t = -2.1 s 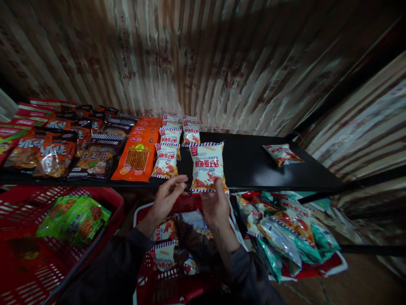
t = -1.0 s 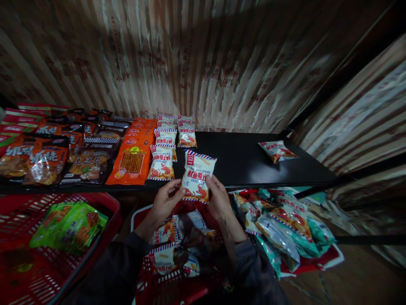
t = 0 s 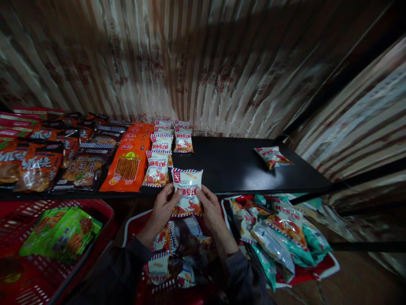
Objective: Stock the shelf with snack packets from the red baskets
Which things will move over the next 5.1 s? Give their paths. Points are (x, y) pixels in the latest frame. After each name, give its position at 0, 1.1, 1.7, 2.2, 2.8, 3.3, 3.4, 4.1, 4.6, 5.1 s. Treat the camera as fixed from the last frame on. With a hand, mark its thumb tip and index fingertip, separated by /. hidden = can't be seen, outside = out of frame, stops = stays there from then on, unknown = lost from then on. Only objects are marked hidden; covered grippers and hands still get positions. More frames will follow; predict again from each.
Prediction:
white shrimp snack packet with striped edges: (187, 192) (189, 190) (194, 199) (193, 197) (183, 183) (190, 177) (190, 176) (190, 172) (192, 170) (193, 169)
left hand: (183, 190)/(184, 186) (184, 187)/(184, 192) (188, 195)/(189, 193) (190, 198)/(190, 192) (179, 185)/(177, 177) (185, 190)/(179, 180) (184, 189)/(179, 180) (183, 185)/(178, 184) (184, 184)/(180, 183) (184, 185)/(180, 181)
right hand: (196, 189)/(191, 185) (199, 187)/(193, 183) (206, 185)/(198, 188) (207, 182)/(199, 183) (197, 190)/(190, 182) (203, 183)/(196, 179) (202, 183)/(197, 178) (200, 181)/(196, 176) stops

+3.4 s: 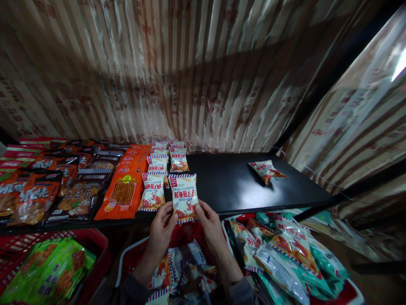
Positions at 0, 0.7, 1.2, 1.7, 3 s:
white shrimp snack packet with striped edges: (184, 197) (184, 194) (186, 192) stops

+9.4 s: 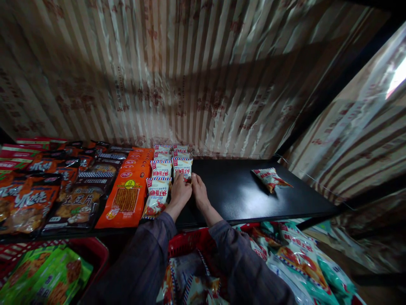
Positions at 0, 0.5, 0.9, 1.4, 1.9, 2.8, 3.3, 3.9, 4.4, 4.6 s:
white shrimp snack packet with striped edges: hidden hidden outside outside outside (163, 296) (181, 279) (195, 263) (204, 258) (206, 258)
left hand: (187, 185)/(184, 173) (187, 190)/(188, 180) (181, 257)/(187, 250) outside (166, 295)/(169, 299) (168, 268)/(166, 268) (174, 246)/(173, 238) (194, 261)/(191, 240) (194, 261)/(192, 240) (194, 258)/(193, 244)
right hand: (193, 174)/(189, 174) (197, 180)/(193, 177) (193, 237)/(187, 230) (179, 285)/(174, 282) (175, 278)/(170, 280) (172, 273)/(179, 278) (190, 246)/(192, 251) (205, 233)/(205, 236) (207, 227)/(206, 225) (210, 223)/(209, 222)

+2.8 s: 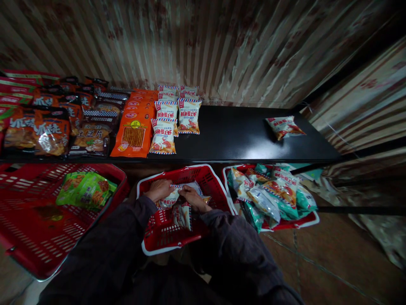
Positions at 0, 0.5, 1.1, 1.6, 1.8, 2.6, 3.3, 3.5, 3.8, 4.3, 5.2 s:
white shrimp snack packet with striped edges: (170, 197) (184, 187) (197, 174) (205, 170) (207, 170) (205, 140) (204, 140) (200, 139) (200, 138) (188, 145) (192, 144)
left hand: (174, 188)/(173, 188) (179, 174)/(178, 170) (195, 181)/(194, 170) (195, 181)/(195, 170) (196, 179)/(195, 172) (189, 157)/(188, 150) (189, 146)/(187, 138) (188, 144)/(185, 140) (185, 142)/(181, 135) (176, 136)/(172, 131) (174, 135)/(170, 129)
right hand: (177, 190)/(182, 194) (193, 175)/(194, 178) (207, 165)/(206, 168) (210, 160)/(209, 160) (213, 157)/(212, 157) (205, 162)/(201, 154) (202, 161)/(199, 151) (198, 160)/(196, 151) (199, 159)/(197, 151) (193, 164)/(192, 157) (201, 160)/(194, 151)

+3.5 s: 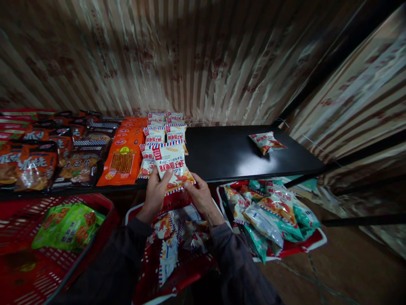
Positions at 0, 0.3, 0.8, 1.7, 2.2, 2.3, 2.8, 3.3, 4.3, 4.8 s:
white shrimp snack packet with striped edges: (173, 168) (172, 169) (163, 177) (167, 178) (173, 172) (176, 166) (178, 160) (169, 165) (162, 164) (157, 167)
left hand: (172, 169)/(170, 164) (168, 167)/(166, 159) (158, 162)/(157, 156) (158, 161)/(155, 155) (157, 161)/(156, 155) (158, 161)/(154, 157) (167, 162)/(163, 152) (157, 158)/(159, 155) (148, 162)/(146, 161) (129, 155)/(134, 149)
right hand: (184, 184)/(183, 173) (184, 183)/(183, 174) (180, 188)/(178, 180) (186, 184)/(180, 174) (189, 178)/(184, 170) (191, 174)/(189, 165) (187, 179)/(190, 164) (182, 185)/(174, 174) (174, 190)/(165, 179) (189, 175)/(190, 161)

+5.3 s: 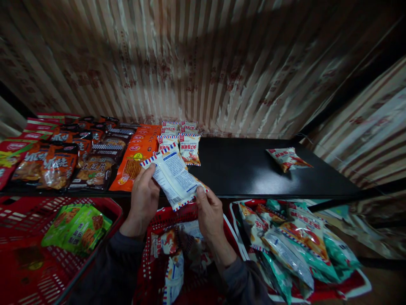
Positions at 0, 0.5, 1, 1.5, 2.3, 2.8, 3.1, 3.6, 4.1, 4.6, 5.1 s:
white shrimp snack packet with striped edges: (174, 176) (174, 176) (189, 166) (182, 169) (180, 180) (186, 186) (193, 180) (193, 181) (197, 182) (198, 182) (197, 176)
left hand: (155, 164)/(161, 162) (161, 164)/(162, 165) (171, 170)/(167, 165) (181, 174)/(181, 162) (179, 174)/(177, 166) (188, 180)/(186, 172) (192, 183)/(190, 173) (192, 182)/(193, 177) (195, 182)/(195, 178) (192, 181)/(193, 177) (191, 179)/(188, 172)
right hand: (198, 188)/(191, 183) (198, 189)/(190, 190) (211, 186)/(205, 180) (195, 198)/(189, 188) (205, 188)/(206, 174) (198, 185)/(198, 175) (202, 182)/(206, 172) (205, 180)/(199, 175) (207, 179)/(202, 176) (205, 179)/(200, 175) (204, 179)/(203, 172)

